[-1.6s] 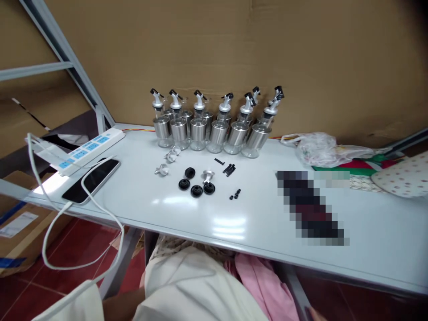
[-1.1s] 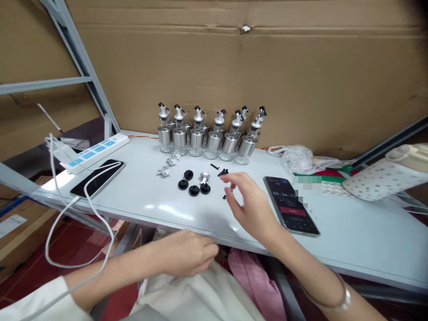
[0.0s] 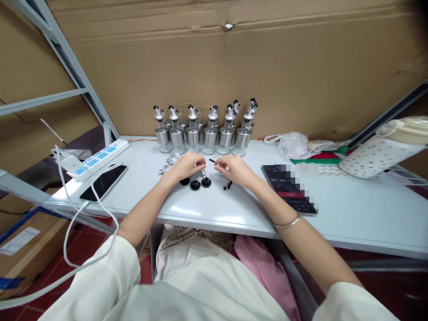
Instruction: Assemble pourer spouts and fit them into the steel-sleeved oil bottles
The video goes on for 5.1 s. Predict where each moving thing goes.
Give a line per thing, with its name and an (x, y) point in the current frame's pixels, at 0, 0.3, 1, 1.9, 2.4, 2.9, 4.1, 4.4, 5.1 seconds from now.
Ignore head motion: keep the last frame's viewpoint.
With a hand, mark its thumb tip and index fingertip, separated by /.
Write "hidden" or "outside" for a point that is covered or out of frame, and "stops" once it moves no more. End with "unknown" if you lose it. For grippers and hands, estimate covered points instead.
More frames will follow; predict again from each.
silver pourer spout body: (203, 170) (213, 163) (219, 157) (213, 157) (217, 159) (218, 158) (216, 164) (223, 161) (222, 160)
round black stopper: (206, 183) (206, 183) (206, 183) (206, 183) (206, 183) (206, 183) (206, 183) (206, 182) (214, 170)
small black spout plug: (225, 188) (225, 188) (225, 188) (225, 187) (220, 165) (224, 154) hidden hidden hidden
left hand: (206, 166)/(204, 167) (210, 158)/(208, 159) (214, 165)/(215, 156) (212, 171)/(212, 162) (213, 170)/(215, 160) (213, 170)/(217, 161) (206, 166)/(209, 167) (210, 175)/(208, 176) (210, 166)/(209, 168)
right hand: (215, 168)/(214, 168) (212, 169)/(214, 167) (224, 152)/(216, 152) (226, 193)/(221, 188) (221, 167)/(224, 166) (225, 155)/(227, 155) (222, 153)/(217, 157) (226, 144)/(224, 155) (227, 143)/(222, 158)

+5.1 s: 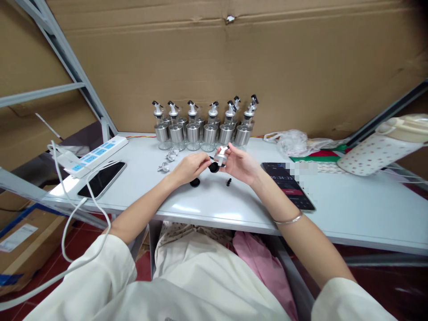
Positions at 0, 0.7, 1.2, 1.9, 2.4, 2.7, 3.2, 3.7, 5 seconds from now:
silver pourer spout body: (221, 157) (222, 154) (224, 149) (220, 152) (217, 157) (217, 157) (217, 158) (217, 160) hidden
round black stopper: (213, 167) (214, 164) (214, 162) (214, 158) (213, 163) (212, 163) (212, 163) (213, 165) (209, 158)
left hand: (210, 163)/(208, 165) (207, 168)/(206, 168) (207, 166)/(207, 165) (207, 164)/(209, 158) (206, 169)/(218, 155) (204, 170)/(215, 157) (206, 168)/(216, 158) (206, 169)/(216, 161) (205, 163)/(211, 154)
right hand: (227, 139)/(221, 155) (228, 141)/(223, 149) (232, 139)/(228, 144) (226, 145)/(223, 148) (221, 149)/(223, 151) (219, 150)/(225, 154) (220, 151)/(224, 154) (222, 155)/(225, 155) (212, 161)/(214, 156)

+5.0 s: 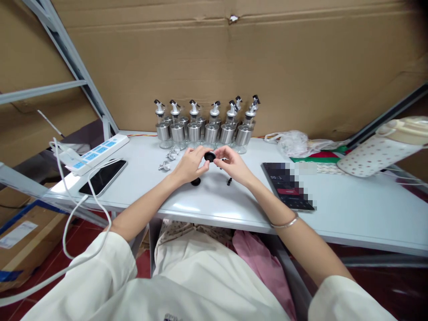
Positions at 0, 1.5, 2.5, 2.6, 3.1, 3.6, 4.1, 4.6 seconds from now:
round black stopper: (210, 157) (210, 161) (207, 163) (207, 163) (207, 166) (208, 164) (207, 160) (206, 157)
left hand: (206, 162)/(212, 154) (207, 166)/(204, 166) (204, 169)/(202, 170) (204, 169)/(202, 170) (202, 172)/(199, 173) (204, 170)/(200, 173) (203, 166)/(201, 168) (203, 162)/(198, 165)
right hand: (213, 161)/(215, 156) (213, 166)/(212, 157) (211, 169)/(202, 163) (210, 169)/(203, 162) (212, 172)/(209, 166) (211, 172)/(210, 164) (209, 164)/(205, 157) (211, 160)/(207, 153)

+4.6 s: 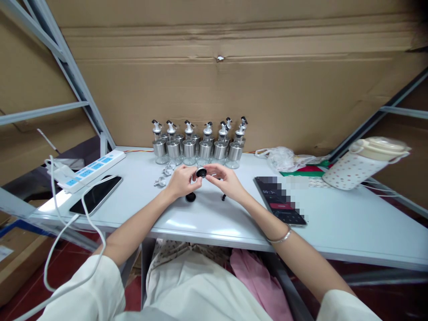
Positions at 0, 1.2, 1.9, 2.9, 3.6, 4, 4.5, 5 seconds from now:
silver pourer spout body: hidden (206, 168) (198, 168) (198, 169) (194, 168) (195, 169) (201, 171) (201, 172)
round black stopper: (201, 173) (204, 173) (195, 173) (194, 171) (190, 173) (191, 171) (195, 173) (196, 173)
left hand: (198, 178)/(194, 181) (204, 180)/(204, 170) (196, 174)/(202, 170) (197, 175)/(200, 165) (192, 173)/(200, 163) (192, 174)/(198, 161) (194, 176)/(204, 170) (193, 176)/(205, 170)
right hand: (206, 177)/(203, 169) (208, 179)/(209, 172) (215, 172)/(213, 172) (214, 173)/(212, 176) (210, 173)/(209, 175) (211, 175)/(206, 177) (208, 174)/(209, 170) (208, 171)/(211, 165)

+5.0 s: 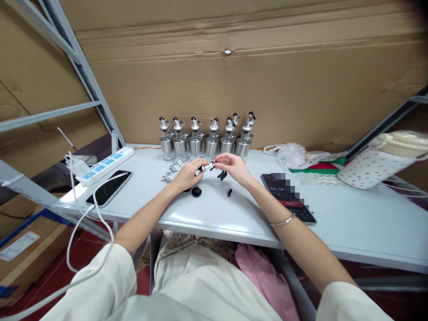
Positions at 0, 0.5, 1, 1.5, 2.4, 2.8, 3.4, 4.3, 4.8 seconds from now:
black spout lever: (213, 167) (214, 169) (213, 168) (214, 169) (209, 155) (208, 158) (208, 152) (208, 159) (208, 158)
left hand: (199, 172)/(211, 166) (200, 173)/(212, 168) (201, 175)/(210, 168) (201, 175)/(210, 169) (207, 169)/(208, 164) (212, 174)/(210, 162) (211, 169)/(212, 164) (209, 171)/(210, 168) (209, 174)/(209, 169)
right hand: (214, 167)/(217, 161) (214, 165)/(214, 160) (213, 166)/(215, 164) (213, 165)/(215, 165) (209, 152)/(210, 156) (210, 162)/(208, 158) (211, 159)/(209, 153) (213, 160)/(213, 161) (211, 160)/(212, 162)

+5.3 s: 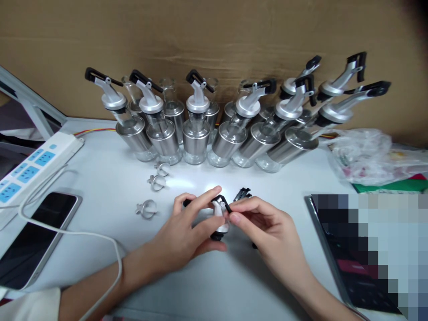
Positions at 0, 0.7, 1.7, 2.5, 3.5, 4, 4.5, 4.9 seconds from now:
silver pourer spout body: (219, 218) (221, 213) (220, 212) (211, 221) (210, 228) (210, 230) (213, 231) (216, 234)
round black stopper: (217, 235) (216, 225) (214, 223) (198, 234) (198, 239) (198, 243) (198, 243) (202, 244)
black spout lever: (224, 202) (227, 195) (227, 195) (222, 209) (224, 220) (224, 222) (226, 222) (233, 217)
left hand: (226, 246)/(223, 220) (214, 228)/(223, 217) (214, 228)/(224, 213) (205, 233)/(215, 210) (202, 240)/(208, 243) (201, 249)/(210, 244) (210, 244)/(221, 227) (209, 247)/(226, 228)
right hand: (228, 211)/(230, 214) (237, 206)/(239, 210) (233, 207)/(236, 209) (225, 214)/(216, 218) (226, 231)/(212, 226) (222, 235)/(205, 224) (222, 232)/(206, 225) (224, 231)/(208, 225)

